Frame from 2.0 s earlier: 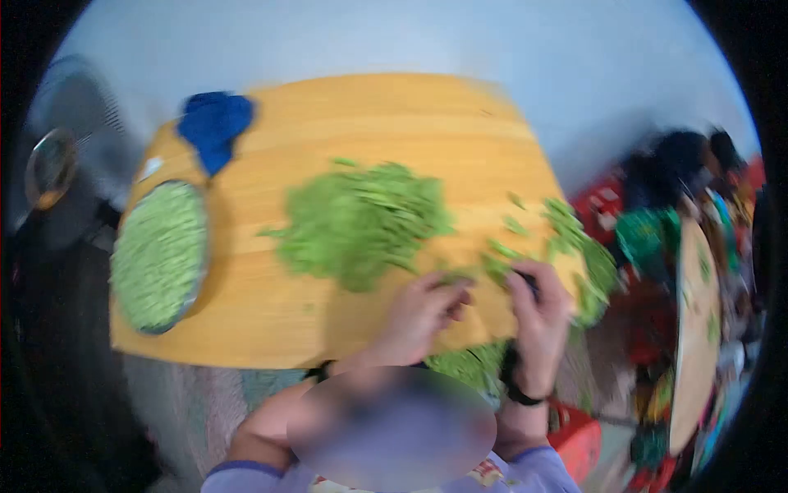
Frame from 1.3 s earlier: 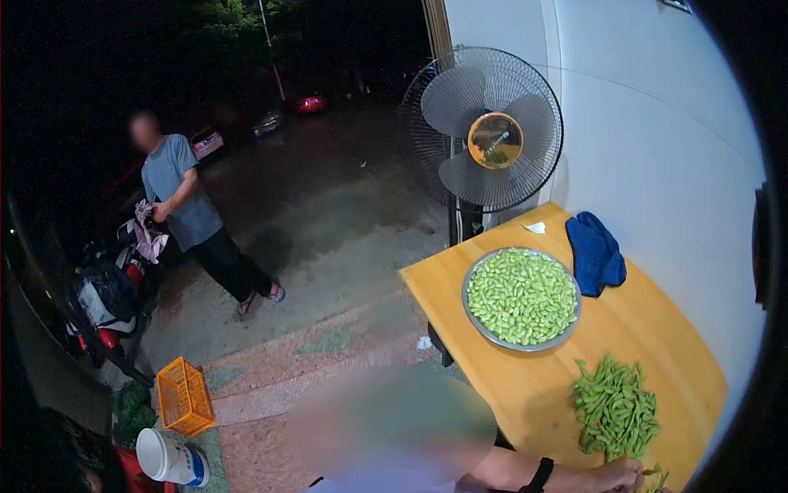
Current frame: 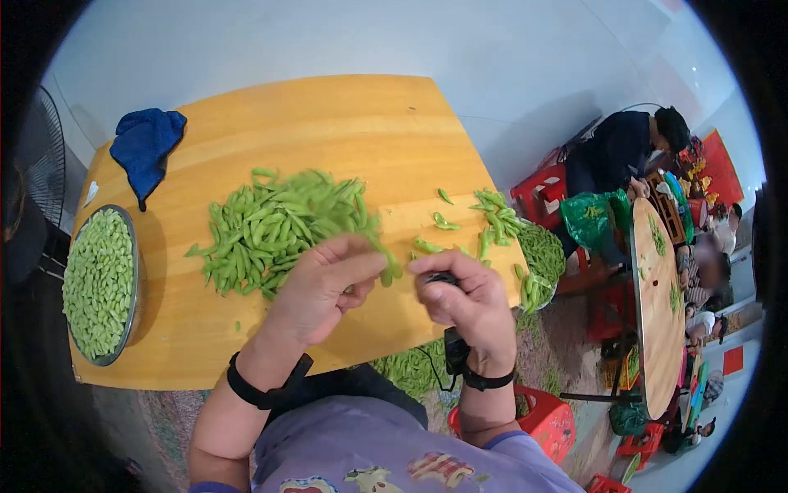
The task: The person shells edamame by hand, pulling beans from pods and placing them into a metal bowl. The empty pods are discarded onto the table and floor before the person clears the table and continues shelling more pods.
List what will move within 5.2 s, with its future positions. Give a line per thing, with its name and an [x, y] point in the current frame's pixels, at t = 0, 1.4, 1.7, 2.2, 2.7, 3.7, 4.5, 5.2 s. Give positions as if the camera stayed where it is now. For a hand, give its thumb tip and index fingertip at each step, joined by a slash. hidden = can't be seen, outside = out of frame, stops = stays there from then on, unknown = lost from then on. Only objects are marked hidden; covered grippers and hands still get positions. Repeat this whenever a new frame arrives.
small black shelling tool: [442, 280] [435, 307] [435, 305] [432, 296] [435, 293] hidden hidden hidden
green edamame pod: [389, 265] [408, 306] [404, 290] [399, 281] [399, 271] [424, 266] [415, 262] [414, 255]
left hand: [379, 259]/[376, 260] [401, 290]/[396, 285] [407, 283]/[402, 289] [401, 276]/[405, 284] [393, 304]/[399, 295] [376, 299]/[376, 291] [61, 233]/[65, 232] [63, 241]/[67, 225]
right hand: [427, 291]/[416, 267] [427, 323]/[421, 312] [412, 307]/[415, 299] [417, 294]/[414, 291] [415, 294]/[413, 289] [444, 249]/[445, 258] [436, 250]/[436, 257] [442, 270]/[432, 268]

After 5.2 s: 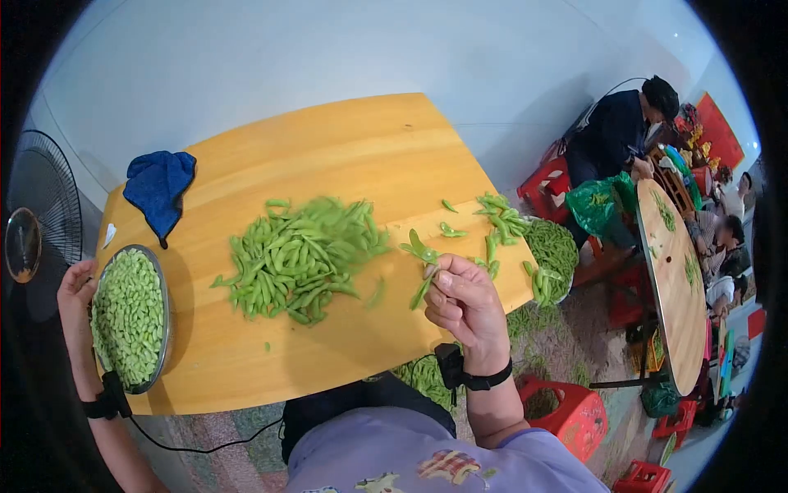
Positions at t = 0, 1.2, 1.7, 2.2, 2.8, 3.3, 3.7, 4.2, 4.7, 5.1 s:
small black shelling tool: hidden [509, 301] [467, 309] [476, 311] [474, 328] [477, 335] [487, 326] [496, 299] [485, 294] [480, 305]
green edamame pod: [422, 264] [442, 277] [442, 277] [442, 277] [442, 277] [442, 277] [442, 277] [442, 277] hidden hidden
green edamame pod: hidden hidden hidden [456, 298] [456, 317] [461, 316] [465, 316] [473, 284] hidden hidden
green edamame pod: hidden hidden hidden [393, 226] [393, 226] [393, 226] [393, 226] [393, 232] [456, 271] [466, 289]
left hand: [90, 280]/[92, 266] [385, 223]/[379, 218] [420, 233]/[418, 227] [453, 286]/[450, 285] [459, 304]/[456, 297] [459, 322]/[453, 317] [443, 317]/[453, 315] [382, 226]/[386, 218] [445, 279]/[442, 276] [450, 299]/[443, 299]
right hand: [446, 274]/[437, 273] [493, 297]/[503, 286] [450, 316]/[453, 307] [456, 321]/[462, 299] [455, 330]/[465, 318] [456, 337]/[459, 329] [469, 330]/[470, 323] [484, 296]/[486, 290] [473, 295]/[465, 283] [463, 312]/[460, 296]

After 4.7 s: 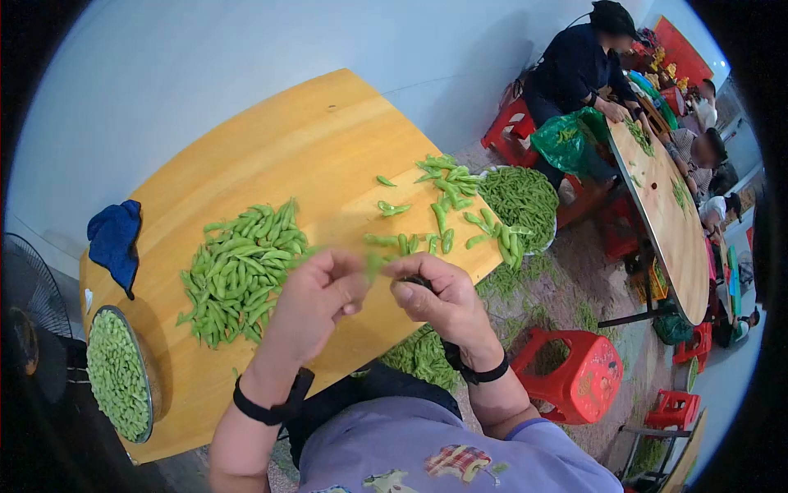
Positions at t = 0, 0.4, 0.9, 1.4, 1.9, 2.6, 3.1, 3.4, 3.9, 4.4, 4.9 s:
small black shelling tool: [417, 283] [413, 298] [420, 311] hidden hidden [392, 323] [397, 312] [389, 321] [436, 246] [432, 256] [383, 320]
green edamame pod: [373, 266] [390, 283] [396, 295] [388, 291] hidden hidden [370, 304] [366, 308] [414, 240] [361, 272] [361, 272]
green edamame pod: hidden hidden hidden hidden hidden hidden hidden hidden hidden [277, 230] [358, 313]
left hand: [364, 277]/[362, 273] [376, 298]/[369, 298] [380, 306]/[372, 305] [387, 315]/[380, 298] [385, 309]/[394, 318] [365, 302]/[369, 315] [356, 303]/[367, 297] [356, 318]/[363, 308] [276, 239]/[271, 237] [267, 213]/[274, 217] [364, 330]/[353, 316]
right hand: [401, 288]/[392, 275] [394, 310]/[388, 292] [399, 319]/[394, 304] [400, 309]/[399, 304] [414, 332]/[430, 326] [374, 330]/[375, 328] [378, 315]/[382, 308] [372, 324]/[372, 316] [428, 246]/[431, 230] [424, 255]/[418, 245] [372, 329]/[362, 312]

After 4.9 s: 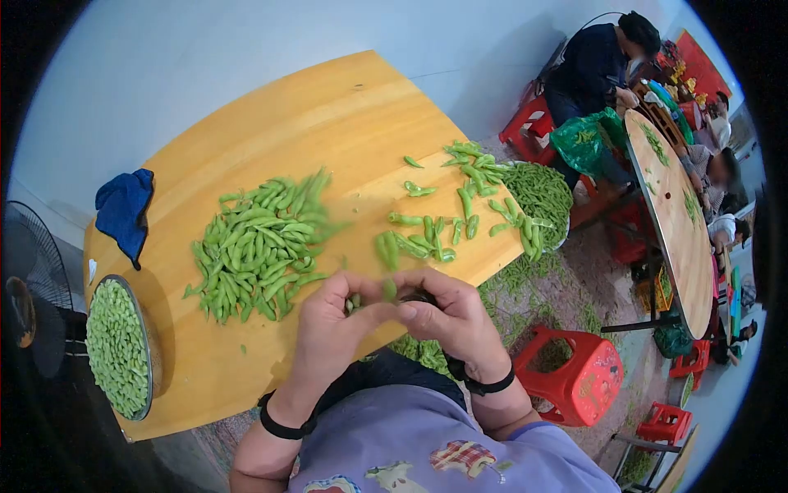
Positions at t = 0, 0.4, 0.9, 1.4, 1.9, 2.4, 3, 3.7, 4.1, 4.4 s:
small black shelling tool: [416, 297] [412, 303] [416, 306] [419, 309] [419, 315] [413, 325] [403, 327] [407, 315] [450, 246] [453, 259]
green edamame pod: [389, 290] [383, 301] [387, 304] [389, 310] [389, 305] [391, 304] [385, 303] [379, 298] [394, 248] [402, 221]
left hand: [392, 307]/[382, 292] [371, 330]/[370, 321] [373, 330]/[367, 325] [381, 338]/[374, 335] [386, 332]/[383, 320] [376, 301]/[383, 297] [377, 297]/[393, 300] [368, 307]/[380, 294] [332, 257]/[333, 265] [322, 223]/[315, 216]
right hand: [404, 306]/[393, 288] [399, 310]/[390, 297] [400, 317]/[391, 303] [401, 319]/[396, 311] [399, 320]/[401, 315] [395, 322]/[400, 315] [387, 326]/[393, 314] [388, 311]/[395, 304] [432, 250]/[437, 225] [436, 256]/[439, 228]

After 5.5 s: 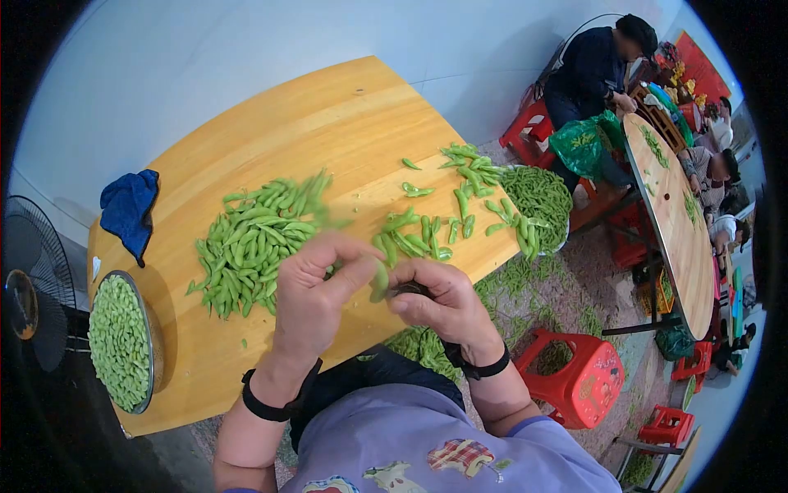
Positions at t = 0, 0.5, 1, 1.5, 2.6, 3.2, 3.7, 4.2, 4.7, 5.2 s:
small black shelling tool: [410, 291] [414, 307] [407, 309] [405, 300] [417, 287] [403, 301] [426, 276] [412, 265] [348, 302] [326, 294]
green edamame pod: [379, 281] [380, 311] [372, 281] [373, 276] [390, 262] [370, 281] [399, 268] hidden hidden hidden
left hand: [370, 263]/[374, 258] [362, 283]/[366, 281] [382, 286]/[376, 286] [355, 265]/[371, 275] [381, 277]/[389, 280] [373, 294]/[383, 284] [368, 311]/[375, 304] [230, 245]/[223, 243] [226, 245]/[217, 244] [279, 289]/[276, 287]
right hand: [391, 304]/[385, 290] [394, 318]/[388, 308] [382, 310]/[389, 305] [384, 297]/[391, 288] [396, 286]/[398, 281] [386, 301]/[386, 288] [401, 282]/[400, 268] [394, 271]/[396, 258] [337, 315]/[332, 294] [318, 304]/[312, 274]

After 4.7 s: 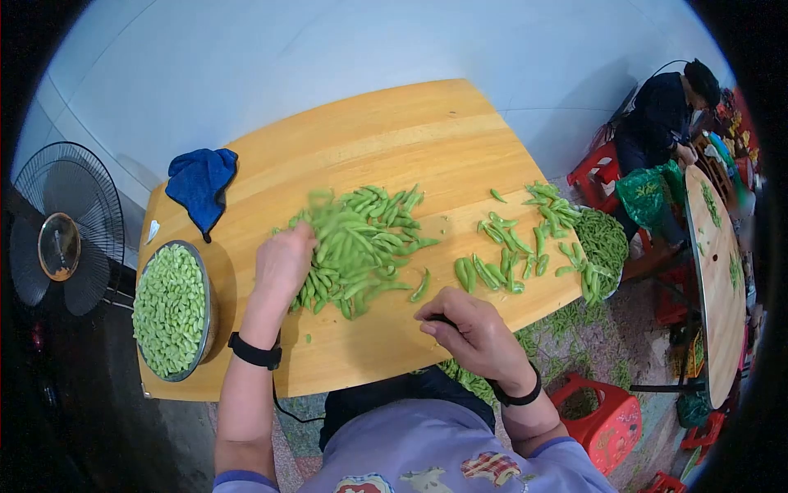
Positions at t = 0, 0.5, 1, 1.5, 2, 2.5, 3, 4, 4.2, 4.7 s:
small black shelling tool: [440, 320] [419, 309] [450, 333] [461, 340] [471, 353] [482, 334] [462, 332] [528, 267] [536, 270] [539, 273]
green edamame pod: hidden hidden [419, 327] [436, 336] [444, 366] [452, 332] [449, 312] hidden hidden hidden
left hand: [312, 242]/[303, 239] [374, 297]/[372, 295] [418, 304]/[418, 313] [438, 315]/[429, 322] [440, 322]/[437, 337] [454, 315]/[451, 325] [444, 318]/[452, 310] [140, 286]/[139, 281] [141, 278]/[146, 279] [127, 285]/[123, 256]
right hand: [428, 331]/[425, 311] [409, 318]/[409, 289] [437, 345]/[430, 334] [446, 349]/[444, 340] [458, 366]/[450, 364] [463, 340]/[463, 333] [459, 334]/[461, 324] [517, 263]/[515, 247] [525, 265]/[524, 248] [531, 268]/[530, 251]

